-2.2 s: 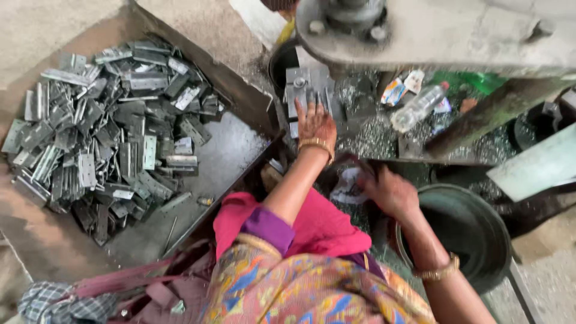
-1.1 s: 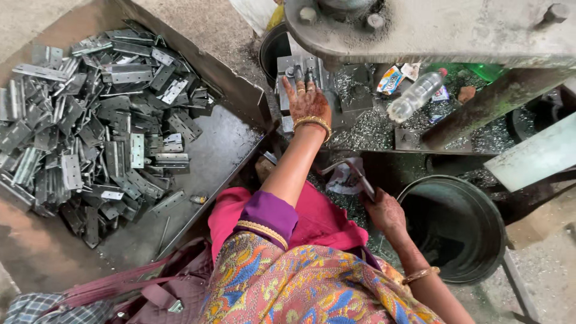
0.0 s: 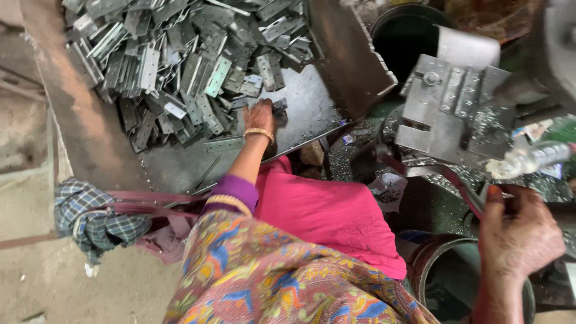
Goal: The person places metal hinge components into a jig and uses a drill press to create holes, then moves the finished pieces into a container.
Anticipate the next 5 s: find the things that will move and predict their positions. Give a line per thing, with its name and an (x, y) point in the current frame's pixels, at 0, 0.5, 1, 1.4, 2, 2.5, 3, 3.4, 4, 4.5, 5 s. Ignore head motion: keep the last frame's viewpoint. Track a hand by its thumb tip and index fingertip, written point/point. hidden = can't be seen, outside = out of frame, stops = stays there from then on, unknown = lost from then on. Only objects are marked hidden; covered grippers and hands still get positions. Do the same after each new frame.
curved metal drill press lever: (448, 175) (456, 190) (442, 187) (433, 188) (433, 196) (430, 208) (469, 197) (464, 191) (437, 198) (438, 184) (437, 195)
steel hinge: (462, 92) (462, 92) (462, 92) (462, 79) hidden hidden hidden hidden hidden hidden hidden
steel hinge: (277, 110) (444, 129) (431, 108) (426, 106) (435, 89) (443, 72) hidden hidden hidden hidden hidden
steel hinge: hidden (459, 139) (453, 126) (453, 126) hidden hidden (454, 163) (446, 121) (445, 114) (449, 101) (455, 102)
left hand: (268, 110)/(269, 101) (435, 146)/(438, 142) (439, 136)/(427, 122) (428, 133)/(422, 121) (436, 118)/(430, 106) (443, 106)/(436, 92) (428, 158)/(436, 149) (435, 143)/(431, 133) (439, 133)/(432, 122) (436, 128)/(429, 119) (439, 121)/(431, 110)
right hand: (494, 197)/(501, 200) (478, 206)/(487, 205) (443, 211)/(461, 206) (434, 214)/(448, 221) (429, 218)/(445, 217) (425, 227)/(441, 224) (475, 200)/(490, 190) (466, 200)/(485, 189) (437, 215)/(450, 214) (434, 216)/(448, 216) (434, 219)/(449, 221)

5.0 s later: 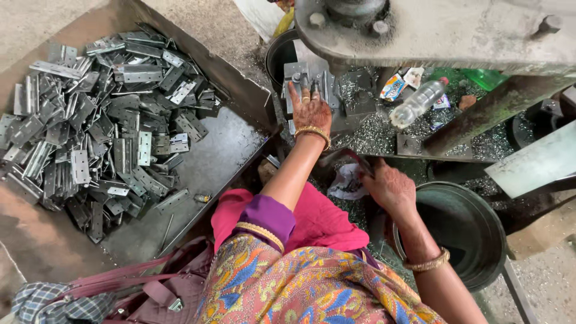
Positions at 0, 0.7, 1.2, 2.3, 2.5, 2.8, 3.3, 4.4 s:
curved metal drill press lever: (358, 159) (361, 167) (362, 177) (347, 148) (347, 150) (352, 154) (355, 156) (361, 178)
steel hinge: (317, 86) (314, 73) (315, 77) (320, 76) (320, 76) (320, 76) (320, 76) (315, 58)
steel hinge: hidden hidden hidden (243, 117) (304, 106) (311, 108) (316, 100) (313, 89)
steel hinge: hidden hidden hidden hidden (321, 107) (335, 107) stops
left hand: (323, 103)/(317, 98) (323, 103)/(319, 94) (319, 100)/(316, 87) (247, 131)/(247, 124) (316, 121)/(318, 118) (326, 133)/(319, 118) (333, 123)/(323, 110) (325, 111)/(320, 101)
right hand: (363, 179)/(380, 176) (361, 180)/(378, 180) (363, 194)/(378, 189) (361, 148)/(373, 145) (363, 155)/(373, 150) (365, 162)/(374, 157) (363, 168)/(376, 159) (363, 194)/(376, 191)

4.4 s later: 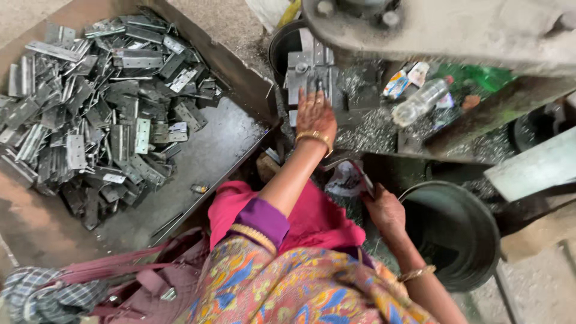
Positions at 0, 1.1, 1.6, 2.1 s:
curved metal drill press lever: (362, 175) (359, 160) (363, 149) (360, 150)
steel hinge: (320, 83) (321, 65) (329, 40) hidden
steel hinge: (340, 97) (340, 97) (345, 88) (326, 91)
left hand: (330, 106)/(326, 95) (327, 97)/(323, 83) (352, 108)/(353, 98) (339, 111)/(329, 103)
right hand: (362, 190)/(376, 189) (363, 176)/(379, 168) (368, 155)/(380, 141) (363, 172)/(380, 152)

